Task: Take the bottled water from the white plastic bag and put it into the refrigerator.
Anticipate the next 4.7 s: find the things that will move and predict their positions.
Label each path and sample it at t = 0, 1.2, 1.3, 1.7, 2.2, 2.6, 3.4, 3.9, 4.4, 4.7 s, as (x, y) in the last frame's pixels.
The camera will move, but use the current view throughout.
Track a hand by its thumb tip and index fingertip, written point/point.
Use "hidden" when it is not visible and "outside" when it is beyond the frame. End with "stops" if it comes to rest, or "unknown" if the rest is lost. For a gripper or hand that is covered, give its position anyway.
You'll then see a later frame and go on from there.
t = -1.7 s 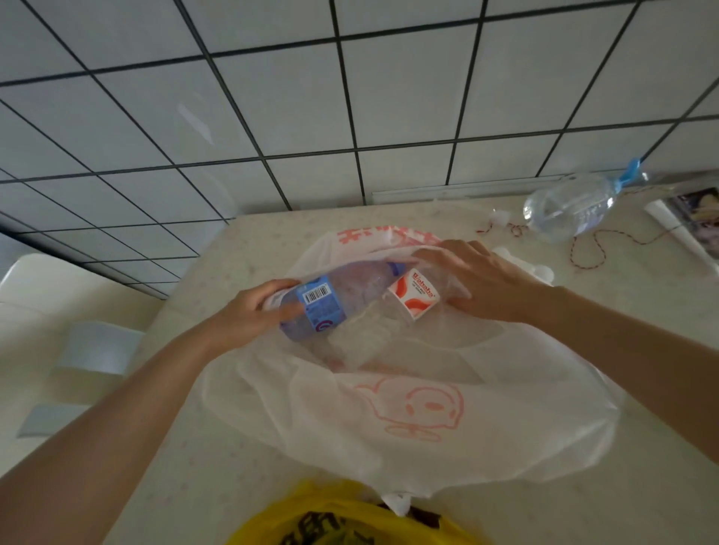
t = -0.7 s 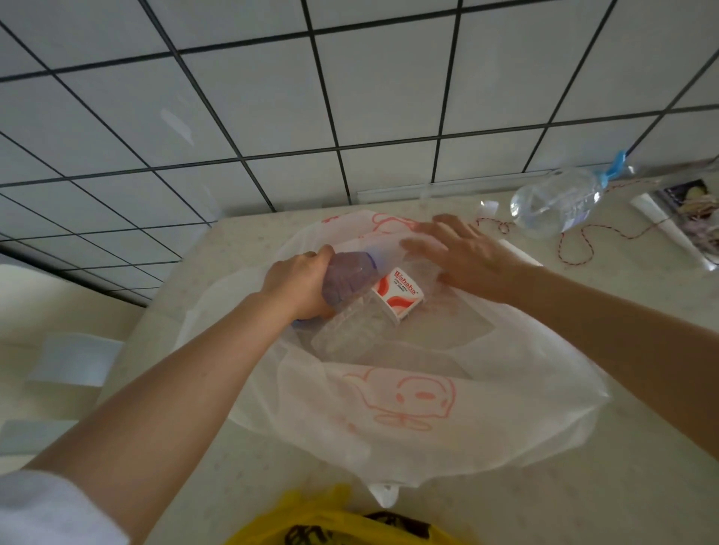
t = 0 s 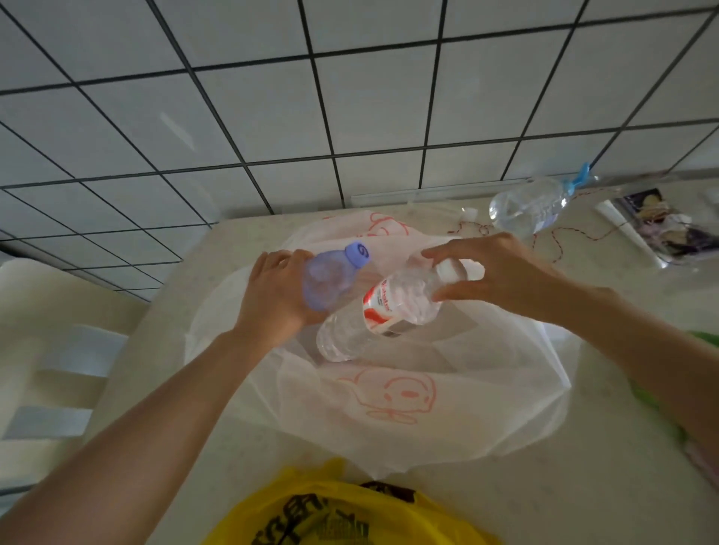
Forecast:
red-labeled Wahaha water bottle: (384, 309) outside hidden hidden hidden hidden hidden hidden hidden hidden
left hand: (333, 310)/(311, 270) outside unknown

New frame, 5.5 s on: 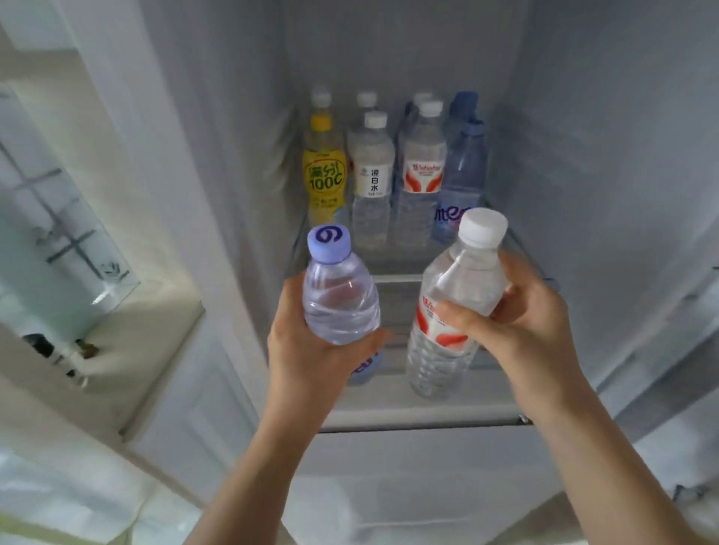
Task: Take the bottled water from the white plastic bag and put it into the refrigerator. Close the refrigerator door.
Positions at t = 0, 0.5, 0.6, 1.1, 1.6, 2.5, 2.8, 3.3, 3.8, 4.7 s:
blue-capped Ganten water bottle: (342, 305) (360, 200) (360, 198) (349, 208) (349, 201) (350, 210) stops
red-labeled Wahaha water bottle: (454, 308) (444, 186) (438, 187) (419, 193) (426, 193) (424, 195) stops
left hand: (386, 334)/(337, 290) (393, 215)/(358, 188) (394, 214)/(358, 181) (382, 221)/(347, 189) (384, 216)/(324, 172) (371, 255)/(325, 201) (345, 298)/(335, 255) (385, 484)/(396, 457) outside unknown
right hand: (441, 308)/(461, 248) (428, 182)/(454, 130) (421, 182)/(444, 131) (405, 185)/(425, 138) (403, 195)/(466, 153) (413, 242)/(439, 209) (438, 302)/(449, 280) (466, 466)/(471, 429) outside unknown

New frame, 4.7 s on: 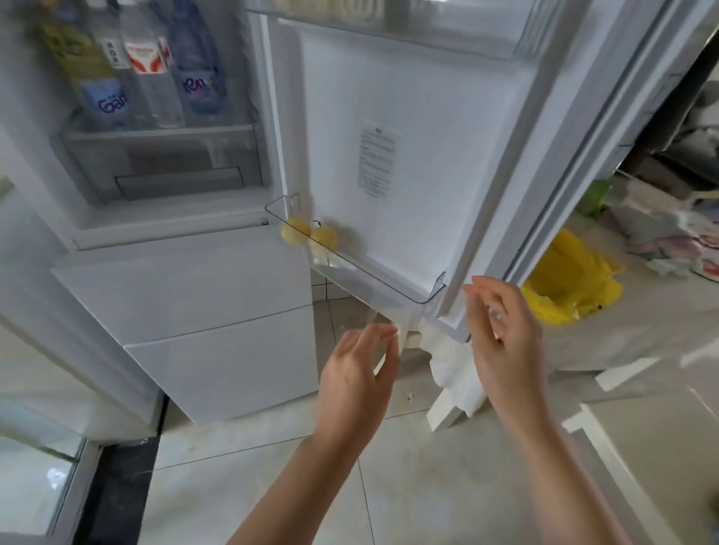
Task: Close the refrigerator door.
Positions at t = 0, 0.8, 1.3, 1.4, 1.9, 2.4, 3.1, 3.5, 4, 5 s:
white upper refrigerator door: (433, 152) (413, 131) (408, 133) (399, 137) (279, 128) (194, 111) (152, 91) (149, 91) (169, 81) (187, 85)
left hand: (393, 341)/(397, 335) (529, 272)/(498, 227) (525, 295)/(470, 255) (511, 303)/(450, 264) (351, 354)/(273, 320) (49, 352)/(28, 304) outside outside outside outside
right hand: (471, 296)/(468, 282) (566, 192)/(564, 195) (549, 225)/(548, 212) (541, 235)/(533, 219) (352, 299)/(351, 236) (63, 312)/(89, 235) outside (2, 175)/outside (54, 147)/outside (58, 156)/(37, 104)

